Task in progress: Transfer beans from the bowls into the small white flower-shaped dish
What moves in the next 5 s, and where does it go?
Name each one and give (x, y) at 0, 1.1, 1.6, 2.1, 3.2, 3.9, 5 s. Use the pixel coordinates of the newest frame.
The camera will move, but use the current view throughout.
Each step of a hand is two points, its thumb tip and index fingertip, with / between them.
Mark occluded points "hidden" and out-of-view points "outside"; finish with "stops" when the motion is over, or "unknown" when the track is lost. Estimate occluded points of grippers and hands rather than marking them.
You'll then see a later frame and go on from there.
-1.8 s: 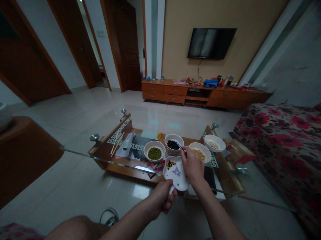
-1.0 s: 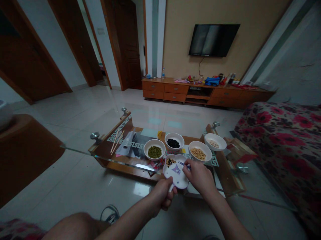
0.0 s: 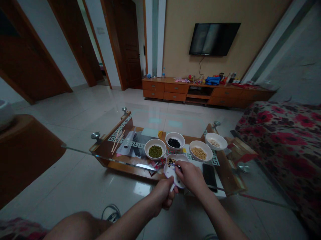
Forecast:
small purple tweezers: (177, 166) (176, 167) (176, 167) (177, 168) (191, 158) (177, 163) (178, 162)
right hand: (177, 167)/(175, 167) (178, 169)/(177, 168) (178, 169)/(178, 169) (179, 169)/(179, 170) (190, 159)/(190, 157) (177, 165)/(176, 165) (179, 163)/(177, 163)

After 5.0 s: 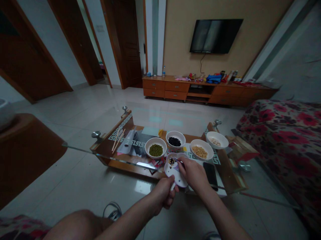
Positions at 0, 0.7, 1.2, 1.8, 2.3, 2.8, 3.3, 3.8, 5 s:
small purple tweezers: (179, 161) (200, 154) (182, 163) (180, 163) (180, 163) (182, 160) (203, 153) (181, 164) (179, 163)
right hand: (179, 162)/(178, 162) (199, 156)/(201, 157) (182, 163)/(182, 163) (181, 165)/(181, 165) (180, 164)/(180, 164) (183, 161)/(182, 161) (202, 155)/(204, 155) (181, 165)/(181, 165) (180, 165)/(179, 165)

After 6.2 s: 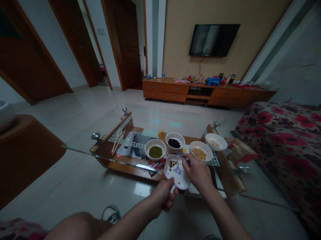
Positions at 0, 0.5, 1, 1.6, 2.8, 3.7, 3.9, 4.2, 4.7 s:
small purple tweezers: (186, 159) (177, 170) (177, 171) (177, 171) (188, 155) (181, 167) stops
right hand: (184, 159)/(183, 158) (181, 173)/(179, 171) (179, 173)/(178, 172) (179, 173)/(178, 173) (186, 156)/(186, 154) (181, 169)/(182, 169) (180, 170)/(181, 169) stops

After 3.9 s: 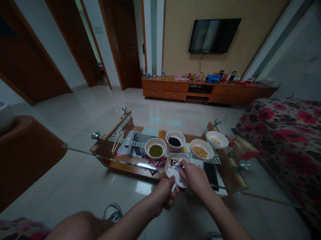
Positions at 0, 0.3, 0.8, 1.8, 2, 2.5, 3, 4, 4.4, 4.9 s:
small purple tweezers: (180, 166) (179, 166) (179, 166) (179, 165) (179, 165) (179, 165) (183, 153) (181, 163) stops
right hand: (181, 168)/(181, 167) (180, 168)/(180, 167) (179, 167)/(179, 167) (180, 167)/(180, 167) (180, 167)/(180, 167) (179, 167)/(179, 166) (182, 155)/(181, 154) (181, 164)/(181, 163) stops

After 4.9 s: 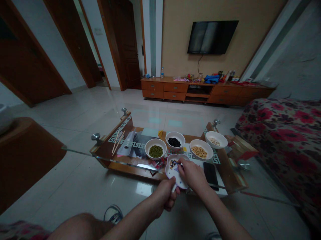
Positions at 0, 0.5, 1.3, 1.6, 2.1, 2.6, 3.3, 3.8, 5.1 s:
small purple tweezers: (179, 163) (179, 163) (197, 154) (201, 154) (183, 164) (180, 165) (179, 165) (180, 165) (187, 151)
right hand: (180, 165)/(179, 165) (179, 166)/(179, 165) (196, 156)/(197, 155) (200, 156)/(203, 156) (183, 165)/(183, 165) (180, 167)/(180, 167) (180, 166)/(180, 166) (180, 167)/(180, 166) (186, 152)/(185, 151)

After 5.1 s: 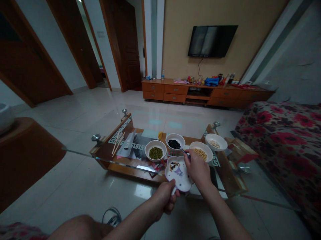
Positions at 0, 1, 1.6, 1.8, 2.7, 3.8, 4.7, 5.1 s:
small purple tweezers: (187, 153) (181, 167) (180, 167) (180, 167) (180, 167) (187, 158) (183, 165) (183, 166)
right hand: (186, 155)/(185, 153) (182, 169)/(182, 168) (180, 168)/(180, 167) (181, 168)/(180, 167) (180, 168)/(180, 167) (186, 159)/(185, 158) (183, 167)/(183, 167) (184, 167)/(183, 166)

